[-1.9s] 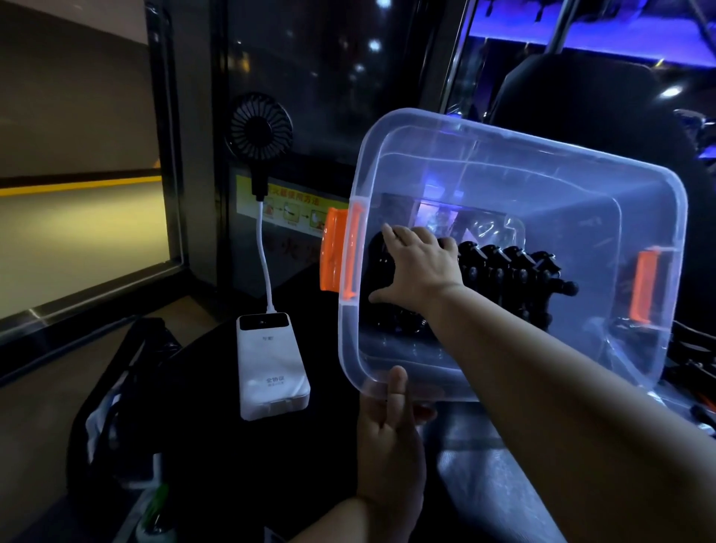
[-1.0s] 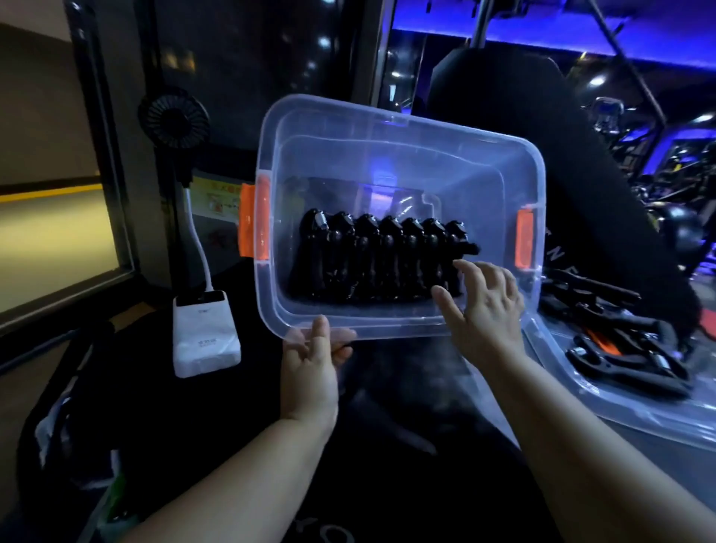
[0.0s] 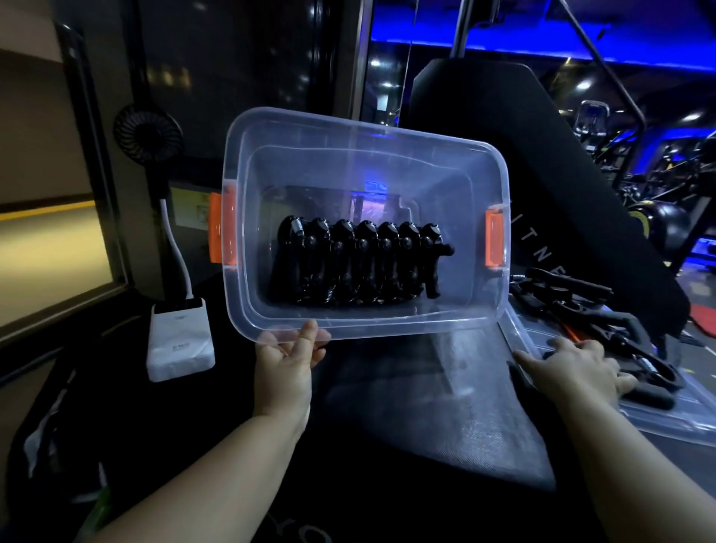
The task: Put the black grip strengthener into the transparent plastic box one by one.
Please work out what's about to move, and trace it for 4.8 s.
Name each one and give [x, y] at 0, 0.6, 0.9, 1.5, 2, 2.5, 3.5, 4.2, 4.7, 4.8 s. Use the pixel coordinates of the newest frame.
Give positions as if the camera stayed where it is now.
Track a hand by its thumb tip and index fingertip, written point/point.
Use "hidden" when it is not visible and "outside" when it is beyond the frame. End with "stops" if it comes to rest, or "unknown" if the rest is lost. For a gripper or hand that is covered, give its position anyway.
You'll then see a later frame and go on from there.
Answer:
black grip strengthener: [587, 372] [569, 362] [548, 359] [543, 351] [539, 337] [534, 345] [426, 265] [287, 248] [293, 254] [291, 254]
left hand: [307, 318]/[299, 327] [307, 318]/[299, 328] [307, 319]/[299, 327] [307, 319]/[300, 327] [308, 319]/[299, 328] [308, 318]/[298, 327] [292, 318]/[299, 331] [283, 325]/[310, 329] stops
right hand: [518, 350]/[552, 349] [521, 350]/[535, 356] [522, 358]/[526, 332] [504, 354]/[522, 318] [518, 325]/[537, 348] [543, 342]/[537, 347] [414, 283]/[466, 208] [285, 276]/[285, 200] [274, 271]/[281, 226] [270, 271]/[280, 242]

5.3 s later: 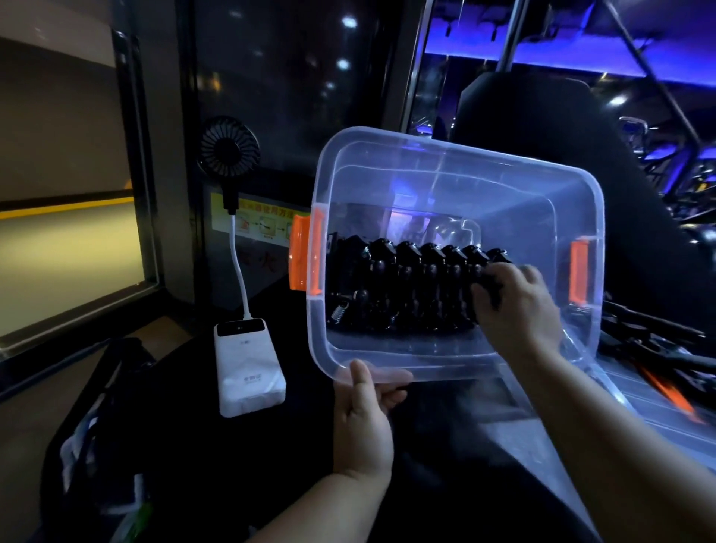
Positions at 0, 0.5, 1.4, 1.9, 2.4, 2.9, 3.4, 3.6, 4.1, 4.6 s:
transparent plastic lid: [660, 403] [660, 403] outside outside outside outside outside stops
black grip strengthener: hidden hidden outside outside outside outside outside outside [714, 366] outside
left hand: [359, 364]/[393, 368] [351, 352]/[379, 364] [508, 363]/[520, 382] [509, 365]/[525, 387] [510, 366]/[524, 388] [509, 368]/[523, 389] [509, 368]/[526, 389] [509, 366]/[526, 388] [510, 370]/[518, 384] [510, 369]/[519, 381]
right hand: [476, 287]/[485, 270] [572, 330]/[568, 344] [633, 388]/[639, 392] [629, 423]/[664, 459] [631, 461]/[680, 507] [634, 467]/[686, 516] [675, 409]/[710, 438] [695, 364]/[715, 360] [669, 352]/[682, 352] outside

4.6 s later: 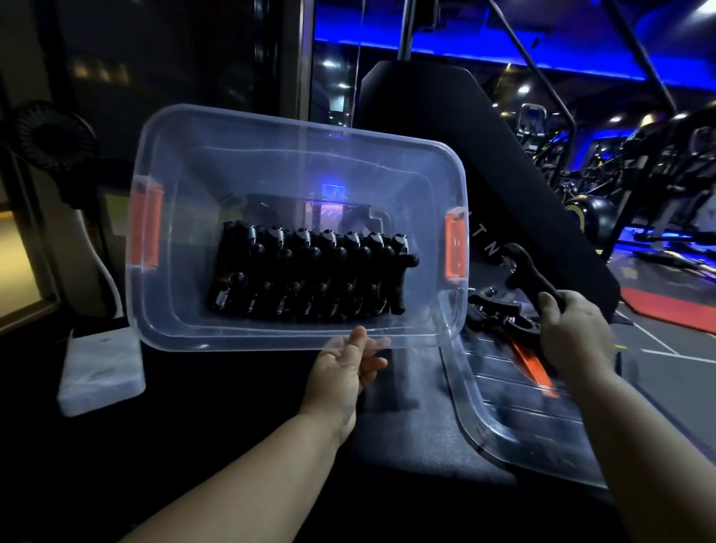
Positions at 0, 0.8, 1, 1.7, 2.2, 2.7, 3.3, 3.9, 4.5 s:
transparent plastic box with orange latches: [299, 232] [304, 236] [302, 236] [302, 240] [302, 242] [301, 241] [301, 242] [302, 244] [306, 247]
black grip strengthener: [535, 289] [497, 353] [495, 356] [473, 341] [409, 352] [423, 363] [408, 385] [364, 394] [293, 387]
left hand: [363, 327]/[375, 337] [355, 329]/[353, 341] [334, 327]/[336, 340] [287, 328]/[296, 344] [286, 335]/[292, 346] [288, 335]/[293, 347] [288, 338]/[295, 347] [284, 339]/[288, 350] [267, 340]/[286, 348]
right hand: [546, 295]/[549, 301] [520, 361]/[520, 360] [511, 372]/[524, 356] [511, 334]/[508, 345] [447, 358]/[457, 345] [408, 367]/[480, 338] [422, 357]/[445, 287] [407, 353]/[410, 316] [381, 341]/[379, 318]

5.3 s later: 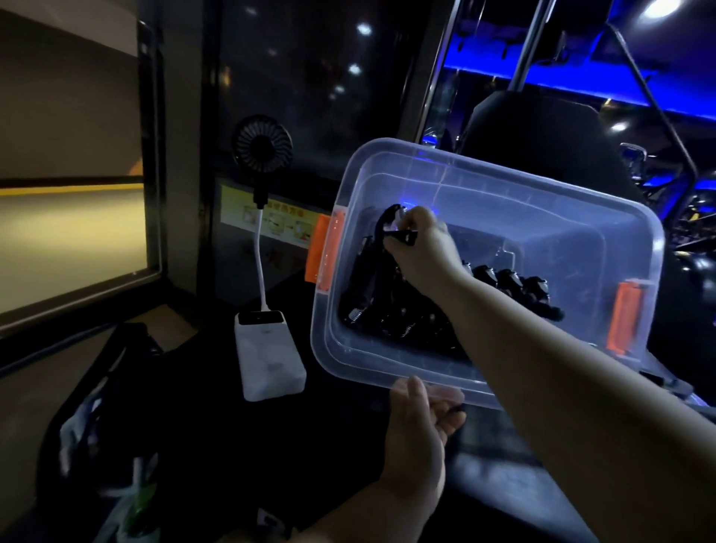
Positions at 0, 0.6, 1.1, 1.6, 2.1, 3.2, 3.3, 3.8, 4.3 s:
transparent plastic box with orange latches: [481, 280] [488, 281] [483, 280] [484, 282] [478, 281] [479, 276] [481, 276] [471, 273] [466, 270]
black grip strengthener: [386, 252] [360, 254] [355, 264] [355, 266] stops
left hand: [411, 376]/[440, 388] [415, 377]/[436, 390] [410, 376]/[439, 393] [412, 377]/[435, 389] [415, 379]/[435, 388] [418, 369]/[431, 379] [418, 371]/[433, 379] [411, 368]/[429, 374] [409, 366]/[426, 375]
right hand: [387, 239]/[397, 227] [356, 240]/[370, 222] [349, 253]/[365, 240] [349, 298]/[363, 240] [354, 304]/[356, 226] [356, 299]/[365, 227] [354, 287]/[371, 221] [467, 304]/[480, 280] [678, 405]/[678, 400]

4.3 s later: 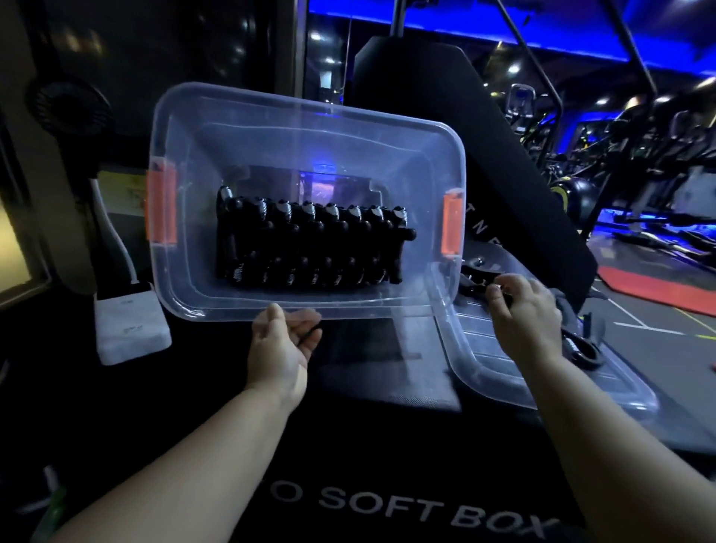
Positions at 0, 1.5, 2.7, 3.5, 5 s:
transparent plastic box with orange latches: [307, 206] [306, 209] [321, 216] [318, 212] [307, 215]
black grip strengthener: [565, 336] [515, 293] [279, 190] stops
left hand: [270, 303]/[287, 307] [271, 305]/[290, 303] [282, 311]/[291, 315] [277, 310]/[280, 310] [273, 302]/[286, 299]
right hand: [493, 287]/[498, 285] [509, 299]/[514, 291] [286, 197]/[287, 181] [282, 190]/[304, 169] [519, 334]/[510, 330]

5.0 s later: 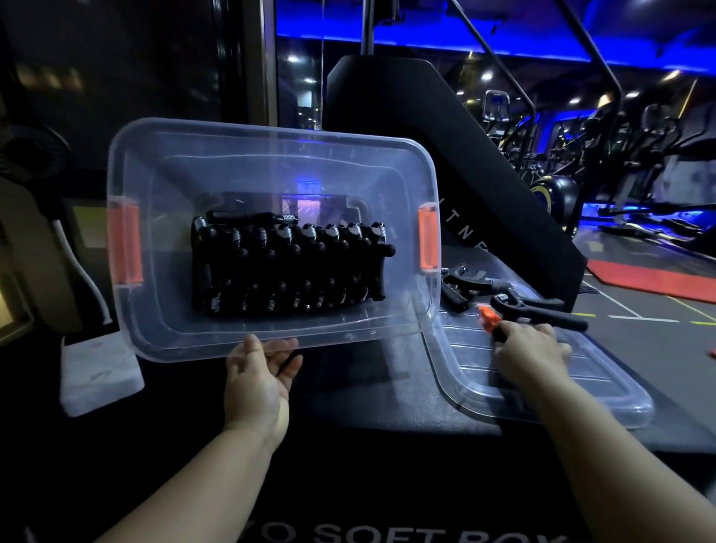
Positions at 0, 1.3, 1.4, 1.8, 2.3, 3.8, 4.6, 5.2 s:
black grip strengthener: [535, 313] [535, 313] [504, 311] [504, 313] [499, 324] [315, 214] [323, 216] [331, 217]
black grip strengthener: [509, 341] [488, 351] stops
left hand: [247, 332]/[263, 327] [247, 333]/[265, 332] [246, 334]/[263, 334] [246, 334]/[259, 335] [246, 334]/[261, 335] [249, 340]/[271, 340] [250, 339]/[270, 339] [246, 337]/[262, 337]
right hand: [506, 342]/[498, 338] [465, 318]/[496, 287] [463, 321]/[509, 275] [466, 332]/[511, 296] [471, 325]/[492, 325] [315, 219]/[313, 211] [307, 218]/[314, 200] [356, 263]/[360, 245]

